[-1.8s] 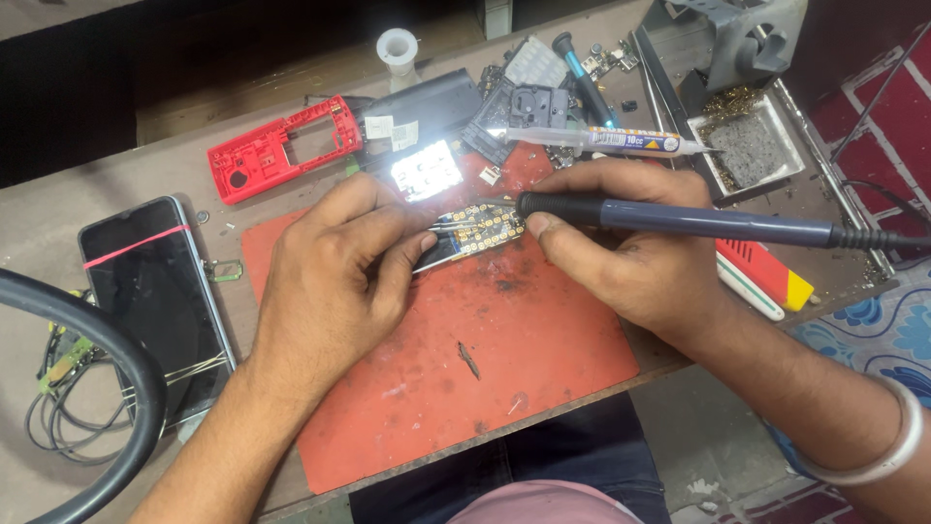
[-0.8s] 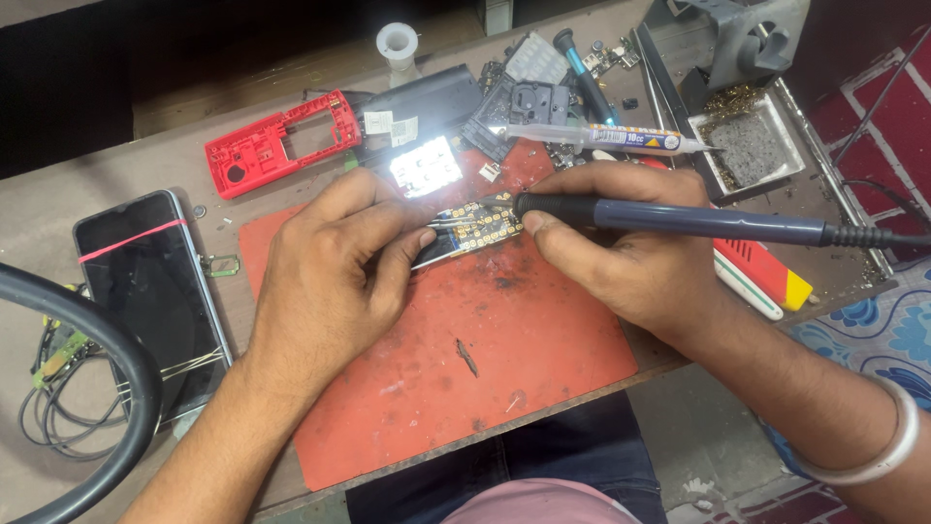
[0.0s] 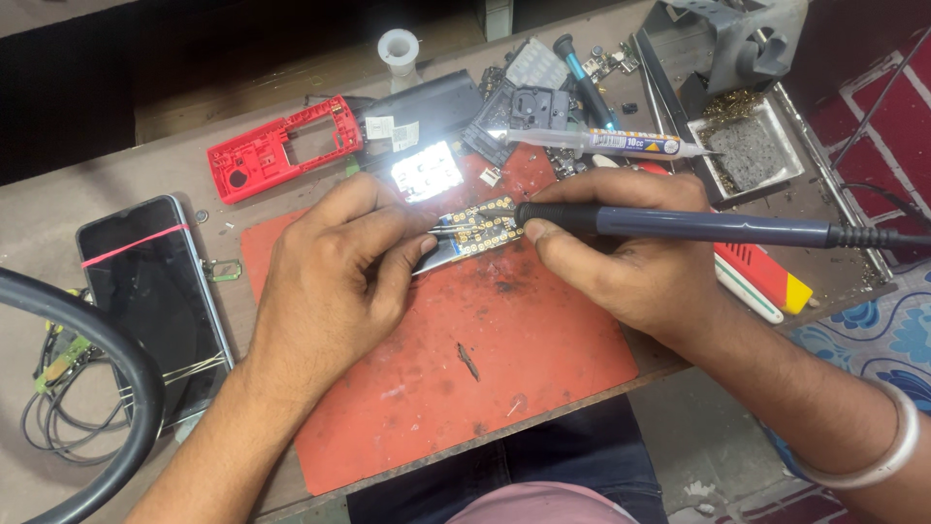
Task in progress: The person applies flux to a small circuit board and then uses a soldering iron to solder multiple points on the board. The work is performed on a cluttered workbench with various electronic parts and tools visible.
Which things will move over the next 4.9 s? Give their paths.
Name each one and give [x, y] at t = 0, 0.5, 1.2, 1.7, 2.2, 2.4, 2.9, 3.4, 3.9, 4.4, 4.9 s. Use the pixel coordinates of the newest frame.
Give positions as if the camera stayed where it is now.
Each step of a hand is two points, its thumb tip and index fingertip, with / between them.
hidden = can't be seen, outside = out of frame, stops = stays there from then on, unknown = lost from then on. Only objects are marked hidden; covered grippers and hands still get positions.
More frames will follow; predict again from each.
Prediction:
blue-grey soldering iron: [678, 226] [668, 228] [667, 230] [666, 230] stops

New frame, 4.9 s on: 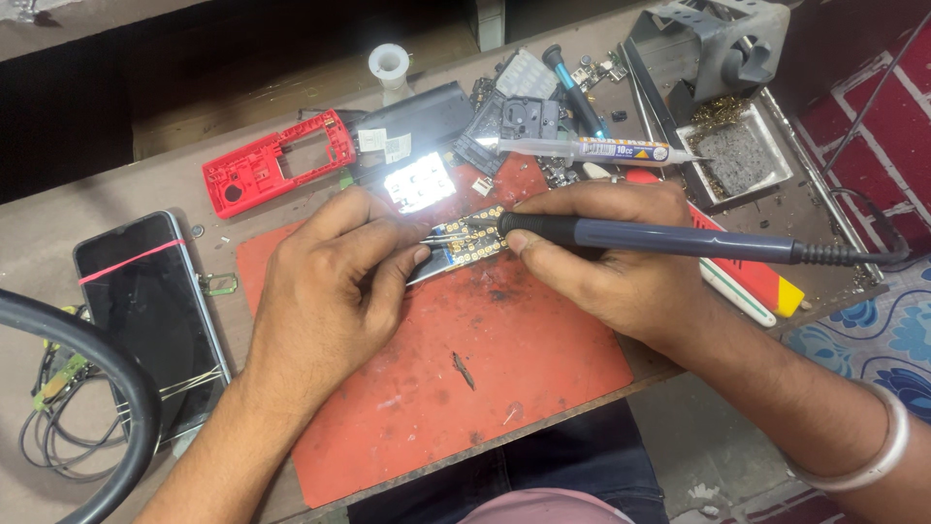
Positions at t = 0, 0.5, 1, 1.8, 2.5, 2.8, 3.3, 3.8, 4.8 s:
blue-grey soldering iron: [650, 239] [652, 239] [652, 237] [654, 238] [652, 238] [651, 238] [751, 201] outside [892, 84]
metal tweezers: [426, 237] [426, 237] [425, 236] [428, 237] [426, 238] [426, 238] [388, 188] [409, 211] [410, 203]
left hand: [416, 253]/[423, 232] [415, 254]/[421, 234] [413, 254]/[422, 230] [415, 253]/[425, 229] [416, 253]/[423, 232] [414, 254]/[424, 230] [383, 201]/[394, 162] [411, 218]/[400, 177] [473, 393]/[467, 312]
right hand: [522, 237]/[524, 211] [522, 239]/[525, 214] [522, 237]/[525, 211] [524, 237]/[524, 214] [522, 237]/[523, 213] [522, 237]/[525, 213] [647, 178]/[668, 142] outside [743, 149]/[779, 147]

